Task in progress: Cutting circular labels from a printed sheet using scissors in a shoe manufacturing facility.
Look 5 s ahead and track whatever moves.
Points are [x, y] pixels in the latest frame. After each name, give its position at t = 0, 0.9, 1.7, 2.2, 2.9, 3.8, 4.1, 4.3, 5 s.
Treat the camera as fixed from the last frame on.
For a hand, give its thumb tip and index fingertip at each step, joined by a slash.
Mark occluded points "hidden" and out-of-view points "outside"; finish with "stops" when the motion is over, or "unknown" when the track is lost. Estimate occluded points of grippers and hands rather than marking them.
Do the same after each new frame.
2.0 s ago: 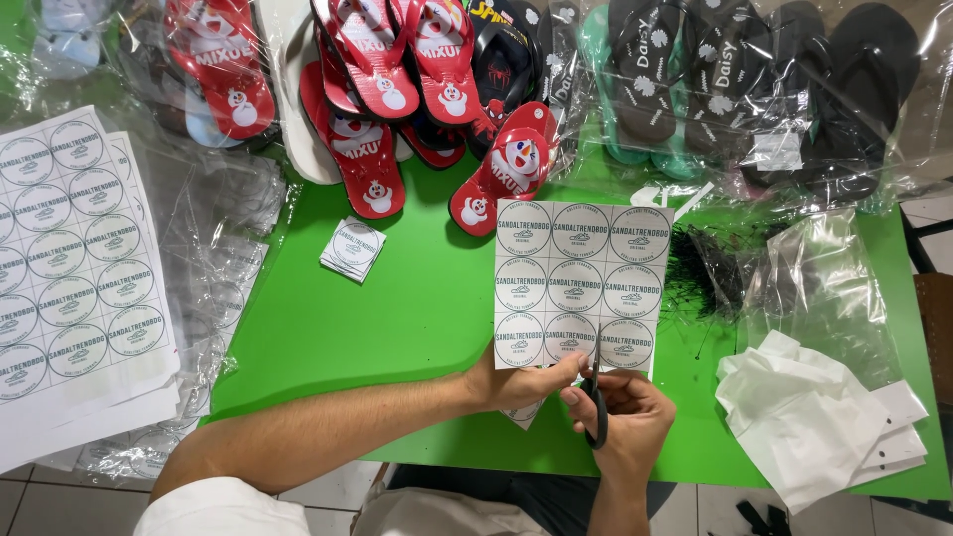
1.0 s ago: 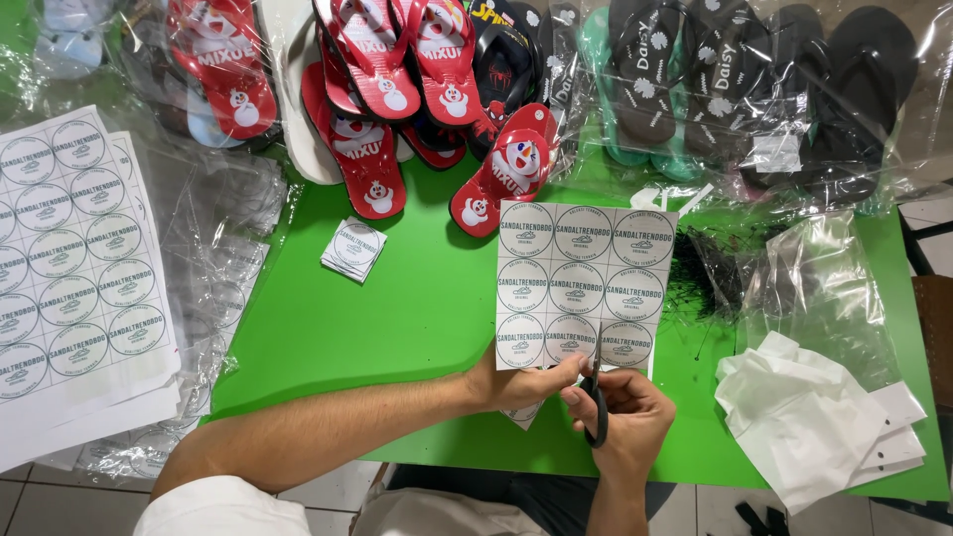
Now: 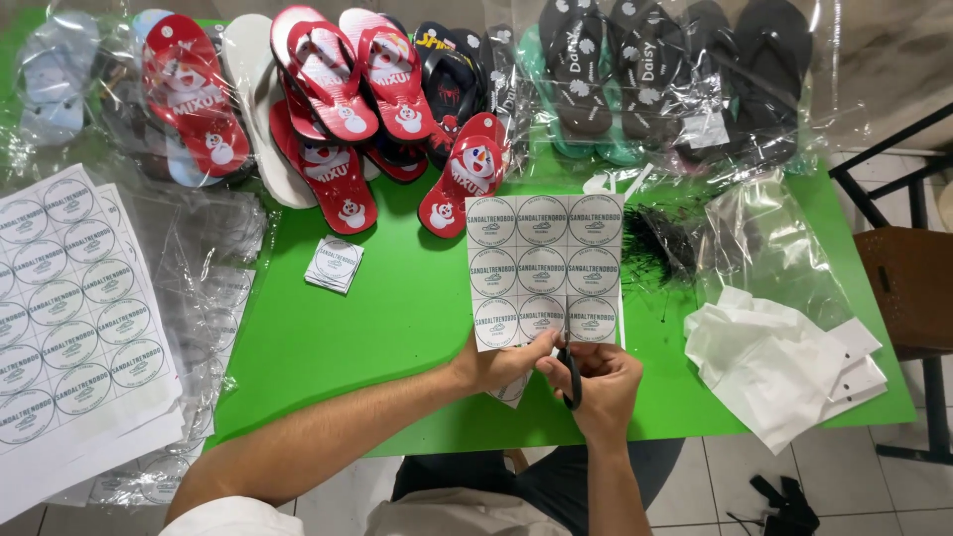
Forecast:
printed label sheet: [545, 271] [512, 226] [582, 257] [611, 230] [606, 225] [578, 257] stops
black-handled scissors: [569, 362] [615, 331] [640, 344] [608, 406] [605, 370] [590, 356] stops
left hand: [555, 331]/[557, 330] [516, 289]/[515, 319] [532, 311]/[543, 301] [566, 272]/[565, 252] [578, 301]/[562, 265] [570, 298]/[556, 257] [572, 300]/[556, 262] stops
right hand: [542, 362]/[561, 352] [576, 329]/[598, 315] [602, 331]/[635, 328] [576, 417]/[594, 397] [573, 381]/[595, 364] [561, 370]/[574, 350] [562, 370]/[575, 355] [560, 367]/[573, 351] [556, 363]/[572, 352]

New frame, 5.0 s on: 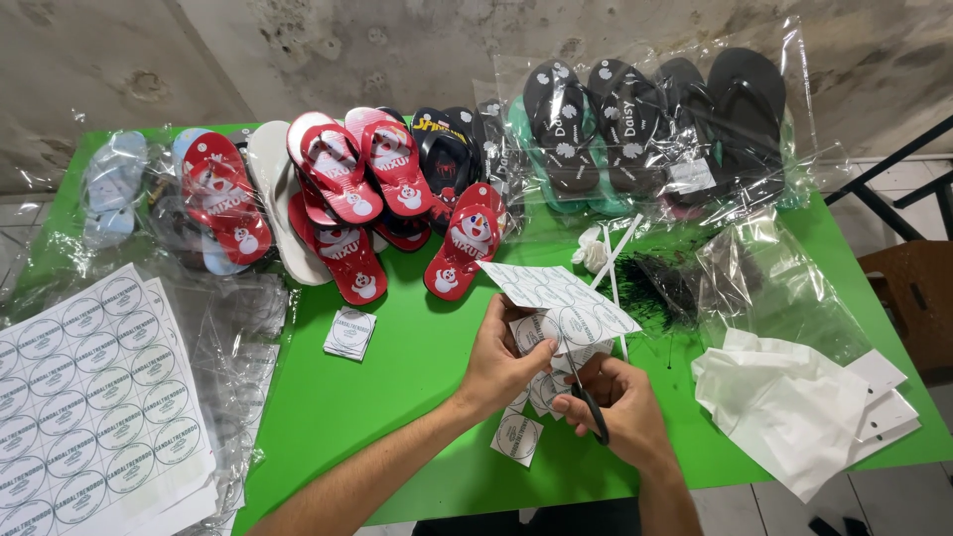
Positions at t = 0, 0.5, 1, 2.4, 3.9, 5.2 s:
black-handled scissors: [582, 392] [581, 399] [573, 409] [595, 398] [606, 417] [602, 417]
left hand: [555, 339]/[538, 310] [530, 309]/[555, 338] [523, 330]/[523, 322] [542, 320]/[538, 326] [566, 367]/[569, 365] [561, 364]/[566, 361]
right hand: [551, 404]/[569, 391] [553, 409]/[577, 400] [538, 417]/[568, 404] [572, 411]/[593, 389] [577, 432]/[602, 422] [574, 433]/[595, 421]

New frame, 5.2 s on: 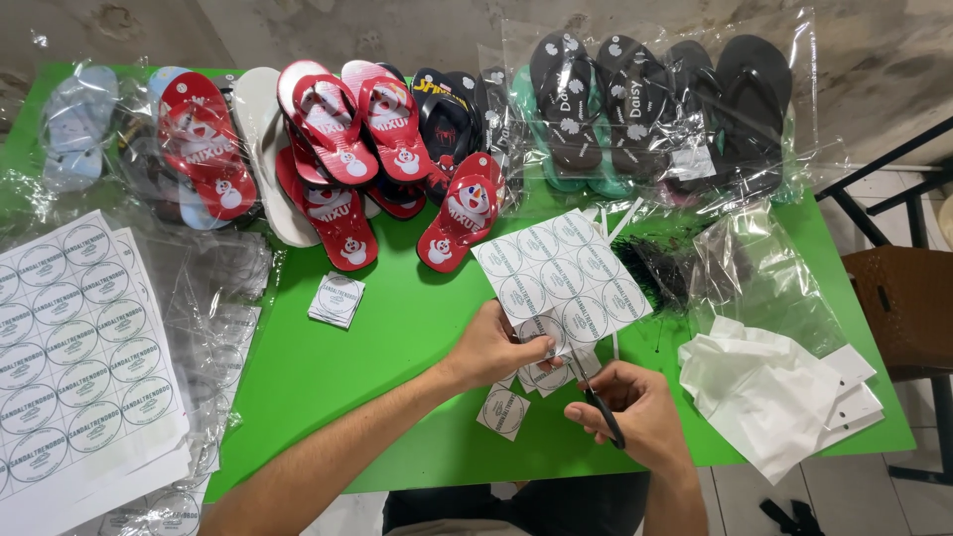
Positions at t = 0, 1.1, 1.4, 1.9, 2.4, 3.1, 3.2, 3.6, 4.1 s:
printed label sheet: [561, 281] [561, 284] [560, 284] [556, 280] [556, 285] [559, 286] [560, 286] [559, 290] [559, 305]
left hand: [558, 341]/[562, 339] [555, 344]/[561, 341] [554, 345]/[559, 343] [554, 347]/[553, 357] [557, 352]/[555, 360] [557, 355]/[558, 365] [558, 356]/[561, 364] [555, 356]/[559, 347] [552, 334]/[565, 339]

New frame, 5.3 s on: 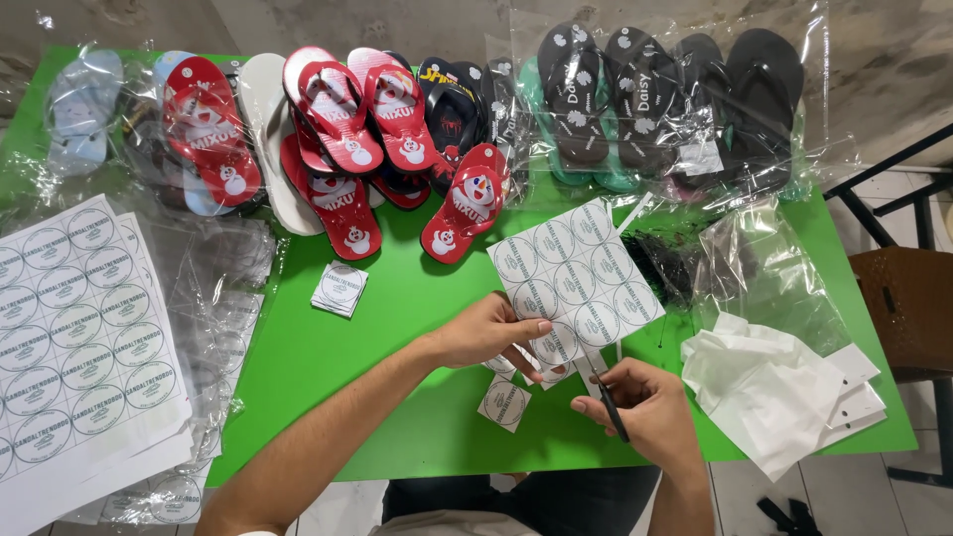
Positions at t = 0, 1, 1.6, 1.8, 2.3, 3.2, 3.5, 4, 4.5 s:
black-handled scissors: [605, 393] [601, 389] [598, 386] [598, 385] [597, 385] [594, 381] stops
right hand: [573, 404]/[599, 396] [574, 399]/[595, 393] [572, 395]/[593, 390] [571, 394]/[595, 390] [570, 393]/[591, 390] [570, 391]/[590, 389] stops

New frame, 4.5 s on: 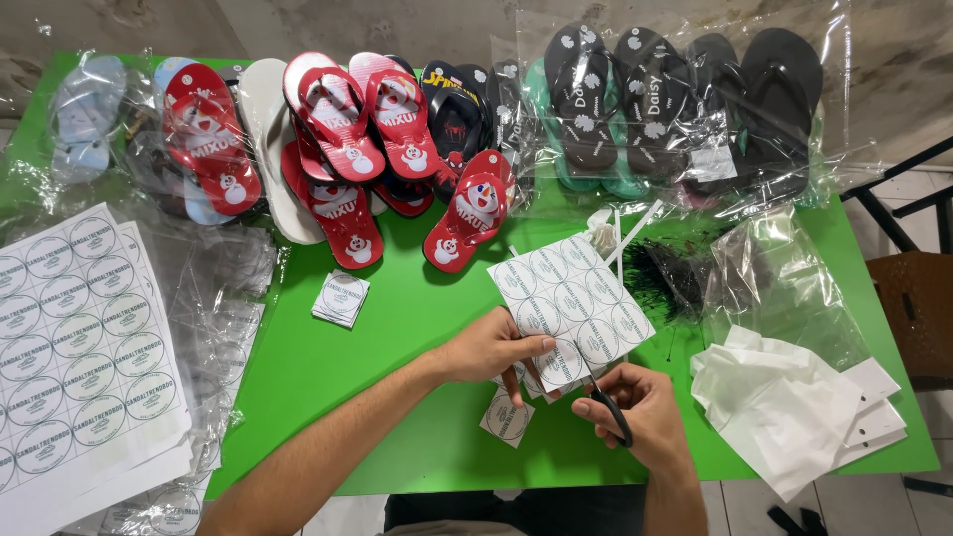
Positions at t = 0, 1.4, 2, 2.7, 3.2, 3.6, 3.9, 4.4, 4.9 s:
printed label sheet: [570, 310] [573, 311] [572, 312] [557, 312] [582, 311] [622, 301] [606, 302] [554, 307] [559, 315]
black-handled scissors: [599, 393] [598, 395] [597, 393] [605, 410] [685, 373] [727, 386] [705, 387] [640, 417] [600, 441]
left hand: [555, 349]/[557, 369] [557, 356]/[559, 376] [557, 357]/[559, 373] [555, 351]/[558, 365] [556, 368]/[569, 357] [560, 359]/[559, 361] [567, 393]/[588, 352] [574, 368]/[582, 363] [571, 370]/[573, 374]
right hand: [573, 405]/[593, 401] [573, 404]/[595, 398] [573, 401]/[593, 395] [578, 423]/[600, 413] [649, 363]/[668, 361] [688, 369]/[721, 371] [666, 366]/[700, 370] [606, 406]/[624, 402] [569, 445]/[589, 439]

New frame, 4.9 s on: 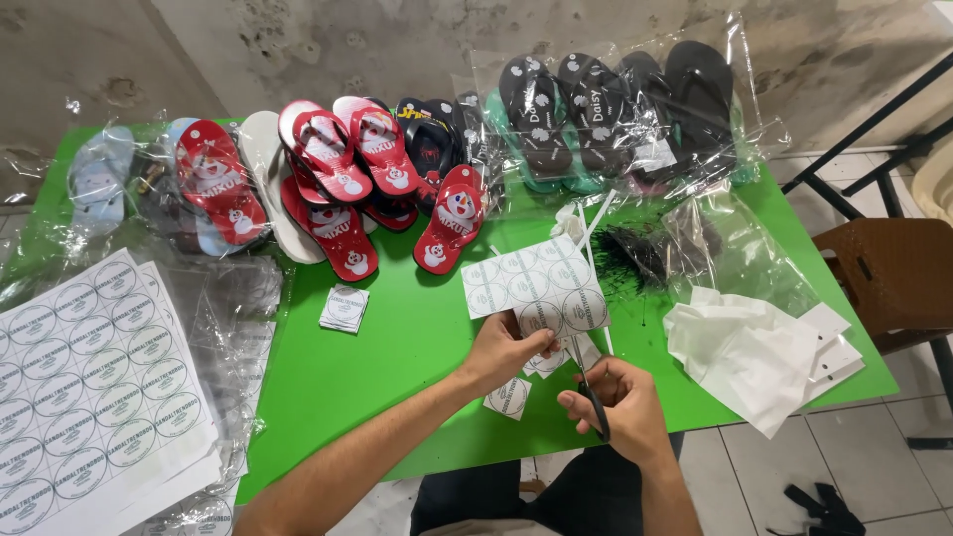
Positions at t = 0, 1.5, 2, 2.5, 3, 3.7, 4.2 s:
printed label sheet: [536, 287] [524, 280] [520, 275] [518, 272] [519, 272] [524, 279] [526, 281]
black-handled scissors: [587, 390] [570, 368] stops
left hand: [553, 332]/[555, 338] [547, 324]/[550, 323] [543, 309]/[547, 314] [546, 311]/[547, 332] [545, 313]/[547, 333] [551, 320]/[542, 346] [552, 321]/[553, 340]
right hand: [560, 397]/[578, 392] [548, 378]/[561, 372] stops

